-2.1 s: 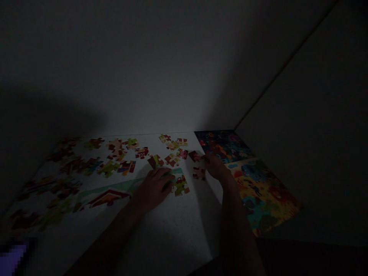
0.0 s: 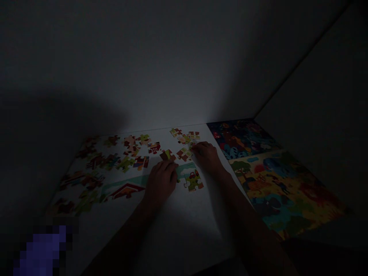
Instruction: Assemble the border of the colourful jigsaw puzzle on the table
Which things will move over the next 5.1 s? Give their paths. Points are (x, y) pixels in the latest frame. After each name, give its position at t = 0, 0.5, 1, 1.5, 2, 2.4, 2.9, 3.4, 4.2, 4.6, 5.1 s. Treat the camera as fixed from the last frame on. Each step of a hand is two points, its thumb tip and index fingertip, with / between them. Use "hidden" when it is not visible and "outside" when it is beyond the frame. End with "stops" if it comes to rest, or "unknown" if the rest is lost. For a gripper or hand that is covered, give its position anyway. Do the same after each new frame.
yellow-green and brown jigsaw piece: (193, 144) (193, 146) (195, 135) (194, 134) (195, 134) (191, 136) (193, 135) (193, 136) (192, 135) (197, 135) (197, 135)
left hand: (173, 171)/(179, 166) (174, 172)/(180, 168) (174, 173)/(180, 168) (172, 172)/(178, 168) (171, 172)/(178, 167) (175, 175)/(179, 169) (164, 169)/(167, 160) (160, 167)/(158, 161) (169, 170)/(170, 165) (172, 170)/(171, 160) unknown
right hand: (194, 151)/(192, 149) (197, 146)/(194, 146) (200, 133)/(197, 131) (193, 135)/(194, 132) (196, 133)/(194, 132) (193, 135)/(191, 135) (193, 135)/(192, 135) (194, 136)/(193, 136) (193, 136)/(192, 137) (142, 150)/(143, 150) (135, 157)/(139, 151)

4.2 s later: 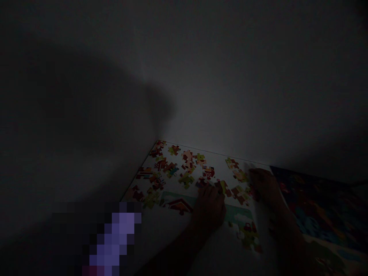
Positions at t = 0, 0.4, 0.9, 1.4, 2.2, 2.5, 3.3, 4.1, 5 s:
yellow-green and brown jigsaw piece: (250, 172) (258, 174) stops
peach and red spotted jigsaw edge piece: (189, 162) (189, 162) (190, 164) (192, 166) (232, 192) (259, 236) (259, 260) (258, 261) (255, 261)
right hand: (252, 174)/(249, 172) (204, 172)/(201, 169) (191, 172)/(195, 167) (192, 170)/(197, 168) (236, 199)/(243, 199) (265, 242)/(271, 241) (270, 265)/(269, 261) outside/(257, 253) outside/(254, 257)

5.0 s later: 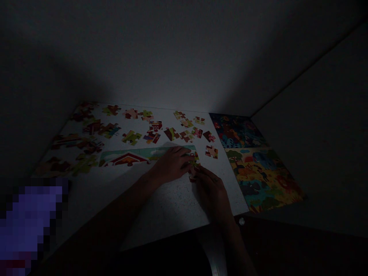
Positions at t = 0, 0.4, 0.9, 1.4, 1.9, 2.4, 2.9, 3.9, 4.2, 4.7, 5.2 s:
pink and maroon jigsaw edge piece: (212, 152) (212, 152) (212, 152) (212, 152) (212, 152) (212, 152) (212, 152) (211, 151) (211, 150) (213, 153) (212, 163)
left hand: (191, 165)/(196, 159) (191, 168)/(195, 161) (189, 163)/(194, 160) (190, 164)/(195, 160) (191, 167)/(195, 159) (191, 168)/(194, 159) (189, 165)/(191, 158) (191, 171)/(195, 159) stops
right hand: (198, 182)/(193, 172) (196, 181)/(194, 171) (194, 181)/(194, 168) (195, 181)/(193, 169) (194, 181)/(194, 168) (215, 172)/(210, 166) (230, 140)/(225, 136) (209, 155)/(212, 150) (208, 153)/(214, 151) (214, 153)/(218, 153) (218, 163)/(219, 160)

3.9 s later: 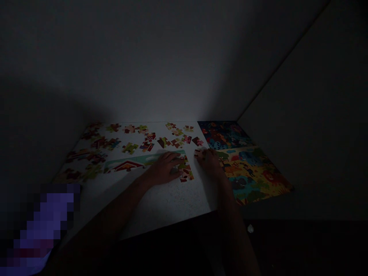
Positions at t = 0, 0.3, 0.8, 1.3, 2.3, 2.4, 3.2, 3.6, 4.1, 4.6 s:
pink and maroon jigsaw edge piece: (199, 154) (199, 153) (198, 155) (196, 162) (188, 183) stops
left hand: (181, 172)/(184, 162) (180, 174)/(184, 162) (180, 175)/(183, 162) (180, 174)/(183, 161) (182, 173)/(184, 161) (182, 173)/(184, 161) (182, 174)/(188, 166) (184, 176)/(190, 176) stops
right hand: (199, 158)/(201, 153) (197, 156)/(202, 154) (199, 155)/(204, 155) (201, 162)/(204, 160) (195, 177)/(194, 177) (194, 177)/(193, 177) (190, 188)/(192, 178) (182, 188)/(193, 174) (189, 187)/(192, 180) (189, 186)/(189, 181)

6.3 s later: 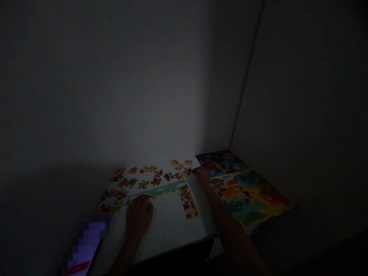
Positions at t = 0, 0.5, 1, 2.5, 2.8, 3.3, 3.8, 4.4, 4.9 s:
green and tan jigsaw corner piece: (179, 176) (179, 176) (179, 176) (185, 174) (185, 175) (186, 176) (189, 175) (185, 170) (185, 171)
right hand: (198, 172)/(195, 170) (196, 174)/(200, 170) (198, 173)/(200, 173) (190, 175)/(187, 174) (185, 174)/(182, 171) (187, 178)/(184, 175) (188, 175)/(192, 173) (189, 170)/(190, 166) (188, 173)/(187, 167)

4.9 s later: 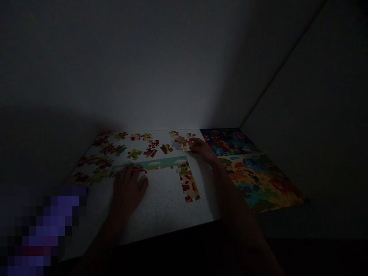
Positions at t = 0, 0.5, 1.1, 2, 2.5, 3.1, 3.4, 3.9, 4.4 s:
green and tan jigsaw corner piece: (187, 146) (186, 147) (188, 150) (200, 197) (199, 208) (196, 205) (194, 205) (193, 206) (192, 203)
left hand: (144, 177)/(141, 169) (184, 191)/(191, 188) (186, 191)/(190, 188) (187, 194)/(191, 187) (187, 193)/(192, 188) (188, 193)/(192, 188) (187, 193)/(191, 188) stops
right hand: (190, 148)/(190, 141) (189, 147)/(189, 142) (191, 149)/(192, 147) (203, 198)/(208, 192) (202, 206)/(206, 201) (202, 207)/(201, 199) (201, 207)/(199, 200) (200, 207)/(195, 201) (201, 205)/(195, 200)

